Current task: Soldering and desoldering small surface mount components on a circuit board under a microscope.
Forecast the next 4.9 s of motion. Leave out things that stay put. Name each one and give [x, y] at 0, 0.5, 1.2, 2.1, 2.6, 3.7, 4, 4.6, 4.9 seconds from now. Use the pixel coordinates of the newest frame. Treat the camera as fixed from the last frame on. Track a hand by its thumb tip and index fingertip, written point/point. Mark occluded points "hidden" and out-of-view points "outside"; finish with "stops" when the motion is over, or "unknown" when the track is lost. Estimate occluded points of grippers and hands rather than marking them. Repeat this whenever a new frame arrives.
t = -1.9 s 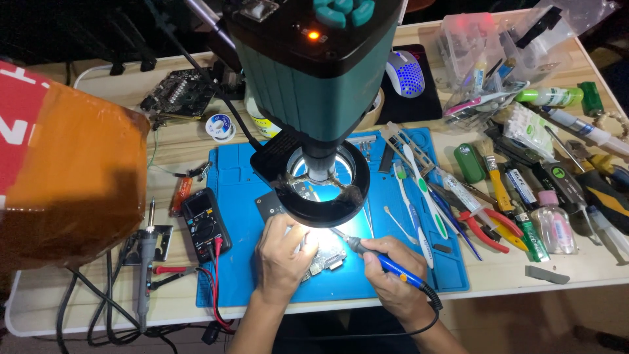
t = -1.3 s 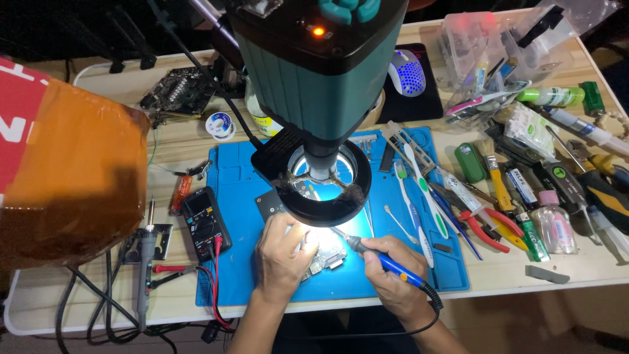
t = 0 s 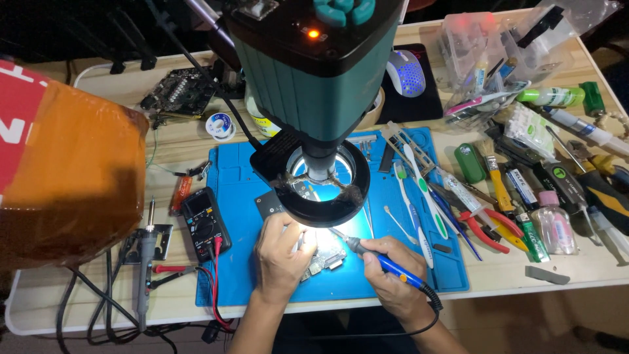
blue-handled soldering iron: [383, 261] [397, 277] outside [356, 331] [292, 289] [289, 271] stops
white desoldering wick spool: hidden [288, 241] [275, 196] [259, 174] stops
flux syringe with white label: [461, 190] [461, 190] [461, 190] [461, 190] [461, 190] [480, 192] [390, 256] [352, 251] [350, 253]
left hand: [298, 232]/[296, 244] [293, 228]/[299, 224] [286, 187]/[280, 184] outside/[346, 332] [292, 310]/[286, 292] [290, 286]/[282, 271] stops
right hand: [367, 254]/[362, 244] [382, 269]/[378, 257] outside outside/[344, 332] [481, 229]/[490, 198] [506, 224]/[496, 210] [423, 296]/[407, 270] [380, 278]/[366, 254] [377, 275]/[361, 252]

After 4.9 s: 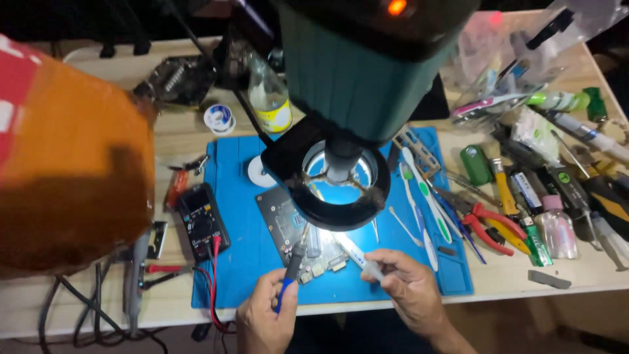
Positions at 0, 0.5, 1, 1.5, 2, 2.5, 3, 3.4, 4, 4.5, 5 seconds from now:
blue-handled soldering iron: [291, 274] [291, 272] [291, 273] [291, 274] [291, 273] [291, 272] [290, 273] [290, 273] [291, 274] [313, 294] [352, 314]
flux syringe with white label: [358, 257] [356, 255] [356, 257] [355, 256] [357, 256] [357, 257] [356, 257] [357, 256] [365, 254] [439, 207] [426, 197]
left hand: [293, 285]/[284, 272] [294, 285]/[285, 272] [293, 286]/[285, 272] [293, 286]/[284, 272] [294, 286]/[284, 272] [294, 286]/[285, 272] [294, 285]/[284, 272] [294, 286]/[285, 273] [295, 287]/[285, 272] [319, 311]/[313, 288] outside/[350, 327]
right hand: [386, 281]/[367, 256] [383, 277]/[365, 255] [381, 277]/[364, 255] [381, 277]/[364, 255] [382, 278]/[365, 256] [381, 277]/[364, 255] [381, 276]/[364, 256] [382, 276]/[365, 255] [388, 281]/[374, 253] [428, 229]/[443, 214] [360, 340]/[348, 310]

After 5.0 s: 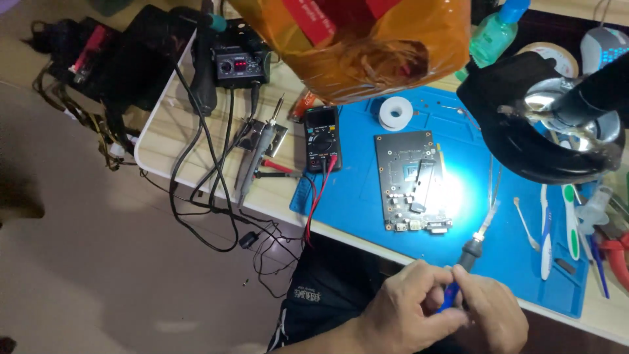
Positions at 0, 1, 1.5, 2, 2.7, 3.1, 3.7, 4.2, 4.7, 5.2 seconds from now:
blue-handled soldering iron: [460, 273] [470, 267] [504, 285] [418, 338] [413, 321] [414, 342] [509, 276] [514, 250] [505, 251] [503, 252]
black hot air gun: [203, 69] [196, 55] [51, 186] [369, 310] [354, 317] [416, 317] [454, 253] [462, 223] [444, 217] [448, 211]
left hand: [461, 314]/[455, 283] [203, 77]/[190, 76] [165, 157]/[153, 147] outside/[339, 307] outside/[297, 320] [374, 301]/[378, 330] [437, 277]/[413, 235] [451, 242]/[433, 207] [445, 238]/[433, 208] [452, 230]/[438, 199]
right hand: [458, 298]/[454, 269] [450, 263]/[463, 258] [481, 281]/[497, 283] [404, 353]/[410, 353] [404, 337]/[402, 334] outside/[397, 352] [489, 272]/[510, 257] [499, 241]/[505, 232] [489, 243]/[496, 234] [487, 244]/[492, 232]

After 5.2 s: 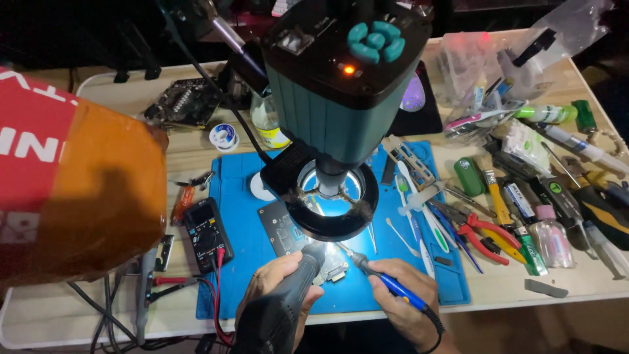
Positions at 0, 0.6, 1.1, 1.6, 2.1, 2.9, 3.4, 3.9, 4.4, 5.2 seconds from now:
black hot air gun: [285, 295] [285, 289] [283, 290] [283, 286] [275, 281] [275, 281] [277, 276] stops
left hand: [323, 291]/[302, 267] [323, 282]/[297, 257] [322, 280]/[294, 255] [322, 280]/[306, 250] [317, 276]/[295, 246] [314, 273]/[294, 245] stops

